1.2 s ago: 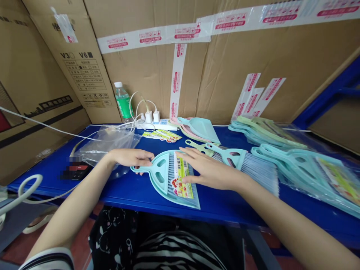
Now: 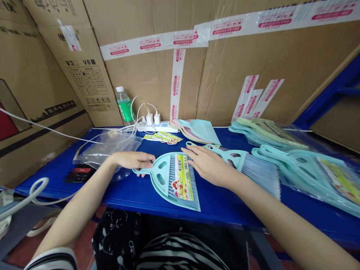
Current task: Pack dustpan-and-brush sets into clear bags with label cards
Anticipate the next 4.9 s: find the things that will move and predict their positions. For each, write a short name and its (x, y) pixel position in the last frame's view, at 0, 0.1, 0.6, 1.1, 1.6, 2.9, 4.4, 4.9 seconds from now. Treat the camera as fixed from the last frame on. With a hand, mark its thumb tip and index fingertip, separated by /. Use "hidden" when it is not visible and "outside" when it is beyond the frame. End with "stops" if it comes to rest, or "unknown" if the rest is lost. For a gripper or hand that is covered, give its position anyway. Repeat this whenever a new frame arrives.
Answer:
left hand: (157, 170)/(150, 172) (157, 169)/(150, 172) (156, 169)/(150, 172) (157, 169)/(149, 172) (157, 169)/(149, 172) (156, 169)/(150, 172) (126, 147)/(122, 144) (127, 146)/(121, 140)
right hand: (189, 159)/(180, 150) (188, 160)/(179, 150) (189, 162)/(180, 152) (192, 162)/(182, 154) (192, 164)/(183, 155) (189, 165)/(180, 154) (185, 170)/(179, 157) (182, 169)/(179, 153)

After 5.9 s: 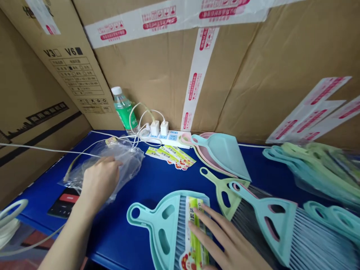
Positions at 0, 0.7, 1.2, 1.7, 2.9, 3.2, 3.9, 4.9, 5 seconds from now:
light blue dustpan-and-brush set with label card: (177, 231) (179, 244) (179, 244) (179, 244) (179, 244) (179, 244) (182, 245) (183, 238) (184, 235)
clear plastic bag: (111, 168) (108, 186) (110, 196) (113, 206) (114, 200) (118, 208) (125, 210) (156, 249) (156, 249)
left hand: (115, 168)/(120, 168) (108, 201)/(112, 201) (123, 198)/(129, 199) (127, 204)/(132, 208) (118, 197)/(138, 193) (128, 200)/(143, 192) (137, 208)/(148, 200) (167, 218)/(176, 198) (171, 225)/(178, 202)
right hand: (199, 258)/(187, 225) (225, 268)/(211, 214) (235, 238)/(221, 207) (243, 254)/(231, 221) outside/(226, 243) outside/(223, 242) outside/(226, 241) (214, 264)/(204, 214) (216, 261)/(206, 212)

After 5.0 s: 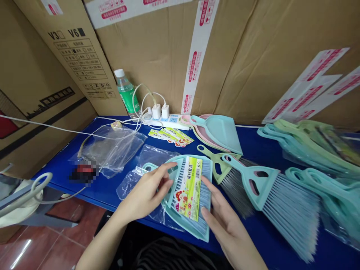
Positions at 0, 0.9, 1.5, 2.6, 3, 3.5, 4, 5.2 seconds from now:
light blue dustpan-and-brush set with label card: (180, 189) (178, 190) (174, 188) (171, 185) (169, 186) (160, 181) stops
clear plastic bag: (152, 185) (152, 185) (152, 185) (152, 185) (162, 196) stops
left hand: (169, 179)/(176, 165) (144, 171)/(144, 170) (135, 174)/(139, 170) (134, 172)/(137, 171) (132, 170)/(134, 169) (123, 168)/(126, 166) stops
right hand: (204, 203)/(200, 176) (201, 212)/(204, 178) (199, 208)/(199, 183) (189, 206)/(181, 187) (191, 206)/(183, 186) (192, 206)/(182, 188) (195, 209)/(180, 193) (198, 189)/(181, 180)

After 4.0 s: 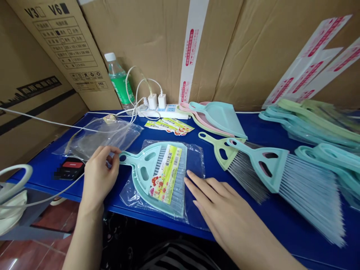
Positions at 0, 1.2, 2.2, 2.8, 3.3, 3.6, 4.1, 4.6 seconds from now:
light blue dustpan-and-brush set with label card: (159, 173) (158, 173) (159, 174) (160, 174) (161, 174) (164, 173) (165, 170) (168, 168)
clear plastic bag: (165, 182) (166, 183) (165, 184) (166, 184) (166, 184) (167, 184) (169, 184) (174, 188)
left hand: (116, 156)/(120, 156) (116, 156)/(122, 156) (116, 156)/(122, 156) (114, 152)/(121, 153) (121, 153)/(125, 151) (127, 157)/(131, 151) (138, 155)/(145, 148) (145, 145)/(150, 146)
right hand: (202, 198)/(183, 183) (204, 175)/(184, 168) (188, 191)/(171, 182) (189, 192)/(174, 179) (208, 175)/(189, 171) (210, 178)/(192, 176) (210, 184)/(194, 177) (212, 207)/(193, 199)

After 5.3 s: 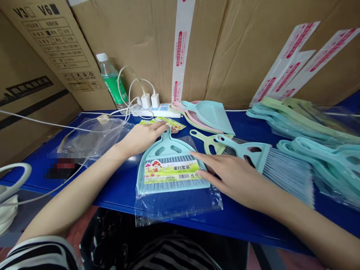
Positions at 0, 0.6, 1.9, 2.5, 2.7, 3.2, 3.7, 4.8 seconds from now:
light blue dustpan-and-brush set with label card: (171, 162) (171, 162) (175, 155) stops
clear plastic bag: (175, 178) (176, 177) (176, 171) stops
left hand: (158, 136)/(166, 130) (163, 142)/(167, 134) (179, 172)/(178, 172) (174, 180)/(177, 181) (170, 182)/(174, 183) (155, 180)/(155, 183) (151, 179)/(150, 187) (143, 180)/(145, 185)
right hand: (198, 167)/(188, 155) (201, 181)/(187, 159) (199, 179)/(189, 165) (198, 175)/(194, 176) (199, 176)/(195, 180) (198, 179)/(198, 180) (197, 174)/(197, 181) (204, 182)/(196, 189)

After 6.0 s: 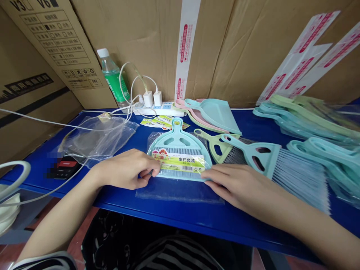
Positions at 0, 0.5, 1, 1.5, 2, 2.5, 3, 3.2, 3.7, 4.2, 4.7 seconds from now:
clear plastic bag: (179, 167) (180, 168) (179, 167) (179, 166) (180, 165) (179, 166) (180, 166) (179, 166) (180, 165) (179, 158) (179, 156)
left hand: (143, 177)/(148, 183) (148, 176)/(147, 184) (135, 173)/(145, 181) (146, 188)/(144, 183) (151, 181)/(152, 184) (152, 179)/(155, 183) (152, 179)/(155, 190) (151, 179)/(158, 190) (156, 181)/(156, 190) (156, 171)/(157, 177) (158, 172)/(156, 174)
right hand: (208, 176)/(202, 183) (211, 175)/(210, 186) (223, 182)/(211, 184) (209, 179)/(212, 182) (214, 179)/(206, 183) (211, 180)/(208, 189) unknown

